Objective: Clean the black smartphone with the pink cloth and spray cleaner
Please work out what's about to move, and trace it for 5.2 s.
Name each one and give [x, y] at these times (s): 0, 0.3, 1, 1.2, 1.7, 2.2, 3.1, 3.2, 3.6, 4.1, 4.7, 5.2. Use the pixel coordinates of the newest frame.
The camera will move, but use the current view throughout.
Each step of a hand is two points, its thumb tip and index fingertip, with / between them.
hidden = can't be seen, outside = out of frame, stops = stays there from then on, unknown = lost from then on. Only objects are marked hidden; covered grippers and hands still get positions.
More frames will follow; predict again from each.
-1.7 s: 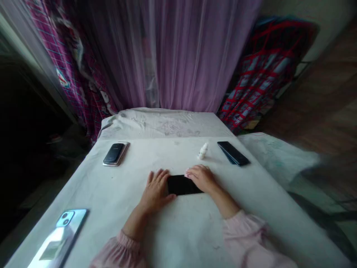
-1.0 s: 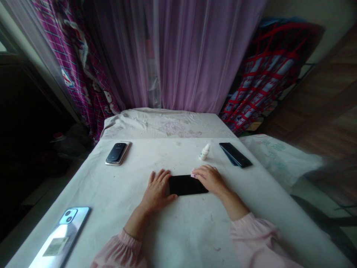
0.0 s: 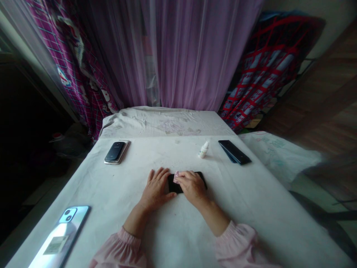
small pink cloth: [177, 178] [198, 176] [178, 183] [188, 184] [175, 188] [175, 190] [183, 184] [184, 184] [195, 181] [209, 182] [197, 174] [199, 178]
left hand: [175, 194]/[172, 174] [175, 195]/[172, 173] [174, 196]/[173, 174] [173, 196]/[172, 174] [171, 192]/[173, 175] [170, 192]/[173, 175] [179, 196]/[174, 176] [178, 196]/[174, 176] [177, 195]/[174, 175] [172, 193]/[171, 171] [182, 191]/[180, 174] [182, 191]/[181, 174]
right hand: [178, 179]/[174, 180] [200, 176]/[195, 175] [179, 187]/[175, 188] [189, 188]/[184, 188] [175, 193]/[174, 195] [176, 194]/[174, 196] [182, 189]/[177, 188] [185, 189]/[179, 188] [196, 183]/[191, 182] [212, 182]/[207, 180] [199, 173]/[195, 173] [201, 177]/[196, 177]

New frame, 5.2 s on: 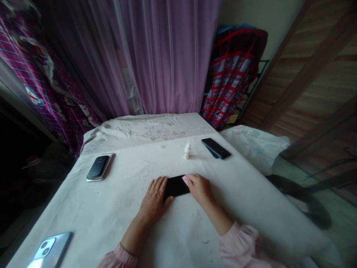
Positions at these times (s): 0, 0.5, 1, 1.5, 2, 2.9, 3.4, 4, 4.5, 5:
black smartphone: [178, 185] [171, 188] [172, 185] [172, 182] [171, 182] [173, 181] [168, 187] [175, 186] [174, 186] [172, 186]
small pink cloth: [186, 179] [184, 176] [161, 181] [191, 169] [178, 179] [175, 185] [187, 186] [180, 177] [181, 179] [183, 186]
left hand: [171, 196]/[169, 178] [160, 199]/[156, 181] unknown
right hand: [188, 178]/[184, 179] [186, 174]/[182, 176] [162, 180]/[160, 182] [192, 168]/[189, 168] [178, 181]/[174, 183] [177, 187]/[172, 189] [189, 184]/[185, 184] [183, 176]/[179, 176] [183, 177]/[179, 179] [186, 184]/[182, 186]

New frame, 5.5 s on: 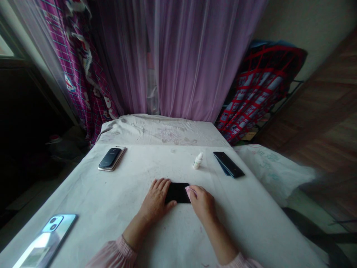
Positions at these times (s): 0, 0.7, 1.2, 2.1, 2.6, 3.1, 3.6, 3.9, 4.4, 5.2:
small pink cloth: [188, 190] [189, 185] [174, 186] [184, 183] [184, 179] [183, 178] [177, 179] [181, 176] [182, 177] [178, 182]
left hand: [176, 202]/[173, 182] [167, 204]/[163, 180] [166, 204]/[162, 183] [173, 201]/[170, 184] [174, 202]/[174, 186] [174, 204]/[173, 187] [172, 202]/[173, 186] [170, 201]/[171, 186] [170, 201]/[170, 190] [170, 201]/[170, 191]
right hand: [191, 188]/[187, 188] [192, 186]/[188, 185] [175, 186]/[171, 187] [186, 186]/[181, 183] [186, 177]/[182, 176] [186, 177]/[182, 175] [181, 180]/[175, 181] [184, 177]/[179, 177] [185, 177]/[180, 177] [181, 182]/[176, 183]

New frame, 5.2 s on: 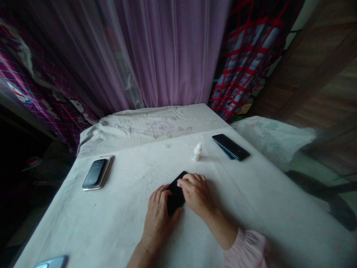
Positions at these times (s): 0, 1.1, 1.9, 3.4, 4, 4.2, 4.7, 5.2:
small pink cloth: [180, 182] [187, 186] [194, 186] [185, 175] [190, 180] [188, 177] [189, 178] [185, 174]
left hand: [174, 206]/[173, 196] [173, 206]/[172, 196] [176, 205]/[173, 185] stops
right hand: [183, 182]/[178, 183] [190, 187]/[184, 188] [196, 185]/[193, 187] [186, 174]/[182, 175] [190, 180]/[182, 174] [188, 177]/[182, 175] [188, 177]/[182, 174] [188, 173]/[183, 173]

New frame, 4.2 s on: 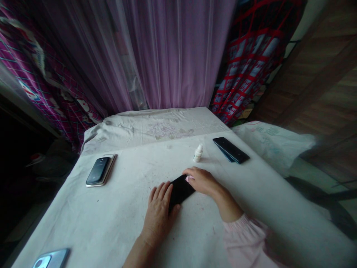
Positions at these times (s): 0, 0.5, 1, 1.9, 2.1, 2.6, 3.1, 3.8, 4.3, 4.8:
small pink cloth: [189, 178] [190, 178] [186, 174] [180, 181] [184, 178] [181, 178] stops
right hand: [188, 177]/[183, 175] [189, 178]/[182, 175] [188, 173]/[183, 173] [182, 180]/[178, 182] [186, 178]/[182, 179] [183, 179]/[180, 180] [182, 178]/[179, 180] [182, 178]/[178, 176] [182, 188]/[175, 181] [179, 188]/[174, 179]

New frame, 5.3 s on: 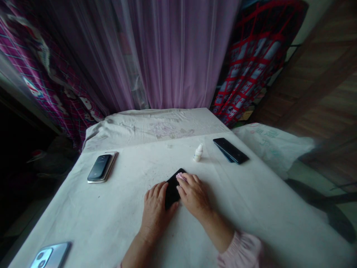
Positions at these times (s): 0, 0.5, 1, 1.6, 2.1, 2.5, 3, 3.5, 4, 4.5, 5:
small pink cloth: [180, 176] [179, 176] [179, 173] [180, 173] [180, 175] [184, 182] [179, 173] [184, 181] [180, 174] [184, 181] [180, 173]
right hand: [180, 185]/[175, 177] [180, 185]/[175, 177] [182, 179]/[176, 174] [183, 180]/[176, 174] [184, 180]/[177, 175] [190, 185]/[182, 182] [183, 179]/[176, 174] [189, 185]/[181, 181] [184, 178]/[176, 174] [189, 184]/[181, 181] [182, 178]/[176, 174]

